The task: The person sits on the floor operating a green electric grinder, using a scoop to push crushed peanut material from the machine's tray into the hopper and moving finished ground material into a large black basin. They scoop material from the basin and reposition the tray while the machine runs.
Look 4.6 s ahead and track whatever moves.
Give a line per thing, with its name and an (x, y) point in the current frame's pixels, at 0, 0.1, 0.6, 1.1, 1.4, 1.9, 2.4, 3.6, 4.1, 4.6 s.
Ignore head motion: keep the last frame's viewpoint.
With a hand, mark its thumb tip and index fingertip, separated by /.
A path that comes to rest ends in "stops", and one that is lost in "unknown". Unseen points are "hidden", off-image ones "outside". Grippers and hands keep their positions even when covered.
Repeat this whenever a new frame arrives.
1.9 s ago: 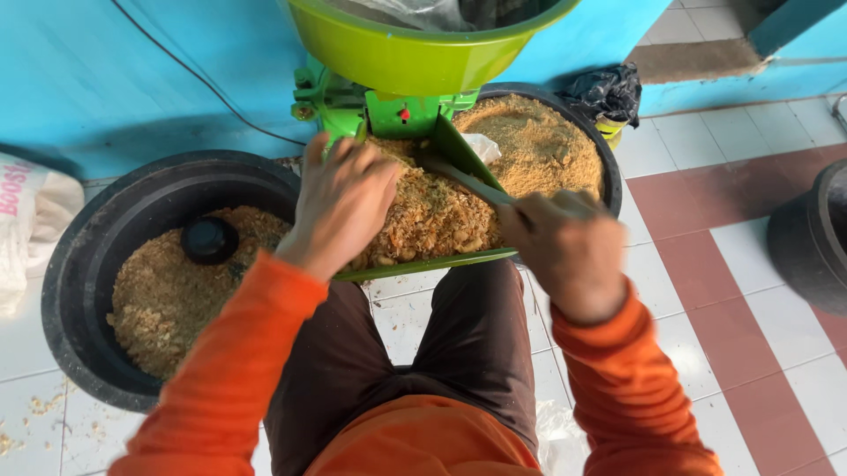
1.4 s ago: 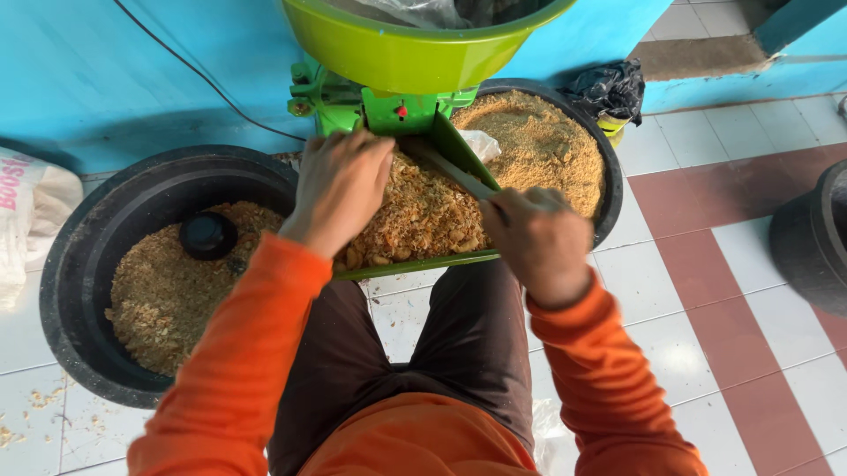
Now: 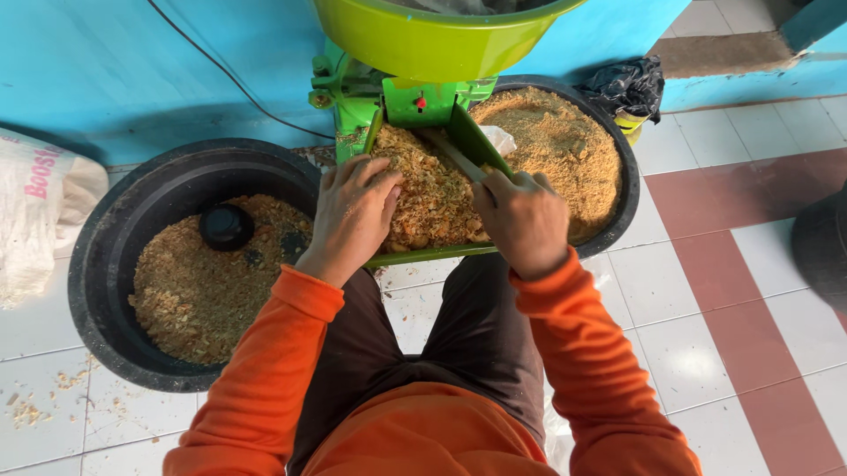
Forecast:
wooden spatula: (461, 159) (460, 157) (464, 159) (521, 160) (521, 156) (481, 167) (497, 168) (545, 169) (513, 175) (493, 180)
left hand: (395, 191)/(397, 175) (396, 191)/(397, 174) (399, 192)/(395, 178) (407, 197)/(405, 177) (411, 199)/(406, 174) (410, 199)/(405, 175) (407, 197)/(403, 176) (403, 196)/(399, 181) (397, 192)/(392, 190) (394, 190)/(390, 180)
right hand: (480, 184)/(494, 186) (475, 176)/(490, 181) (488, 174)/(502, 188) (579, 170)/(612, 168) (564, 117)/(584, 105) (510, 183)/(531, 201) (535, 188)/(562, 195) (617, 175)/(637, 174) (568, 149)/(570, 141) (517, 189)/(542, 206)

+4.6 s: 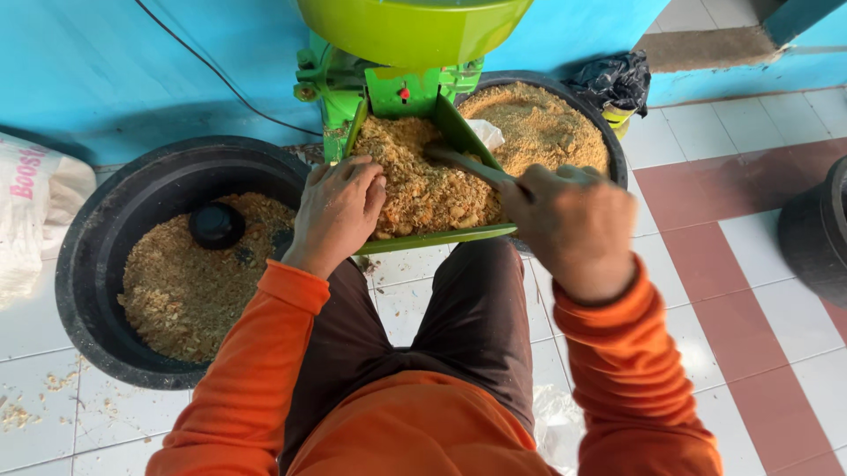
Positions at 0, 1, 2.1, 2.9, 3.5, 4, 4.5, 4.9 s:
wooden spatula: (476, 168) (479, 168) (514, 194) (471, 158) (458, 149) (489, 176) (475, 173) (493, 167)
left hand: (380, 182)/(377, 172) (373, 124)/(367, 124) (364, 124)/(360, 125) (383, 188)/(387, 159) (391, 188)/(391, 154) (395, 192)/(394, 158) (394, 192)/(393, 156) (395, 192)/(392, 163)
right hand: (500, 176)/(524, 193) (514, 193)/(524, 185) (536, 235)/(567, 216) (499, 177)/(532, 181) (486, 162)/(518, 168) (538, 193)/(565, 205) (501, 192)/(526, 200) (542, 194)/(568, 199)

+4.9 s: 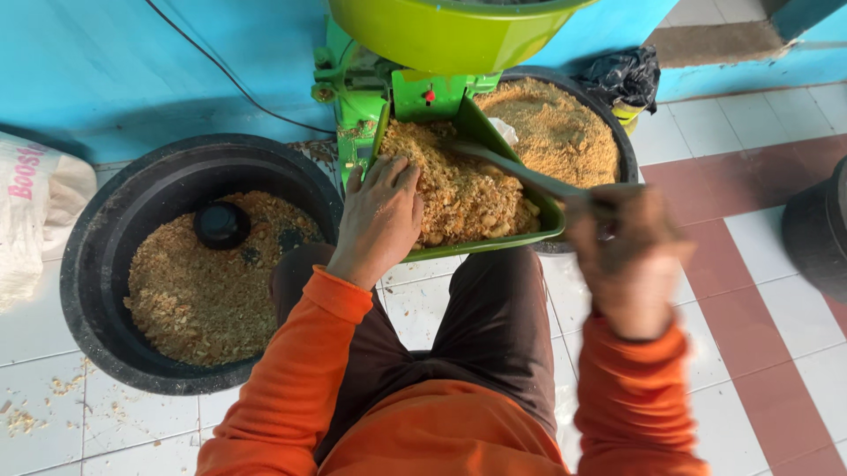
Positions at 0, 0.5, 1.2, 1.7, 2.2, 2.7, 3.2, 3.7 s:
wooden spatula: (523, 173) (494, 158) (534, 160) (538, 142) (497, 158) (474, 152) (551, 151) (470, 158)
right hand: (575, 202)/(602, 207) (535, 181)/(556, 191) (592, 157)/(614, 166) (606, 97)/(644, 111) (547, 169)/(567, 182) (493, 175)/(513, 180) (645, 110)/(651, 91) (490, 183)/(509, 194)

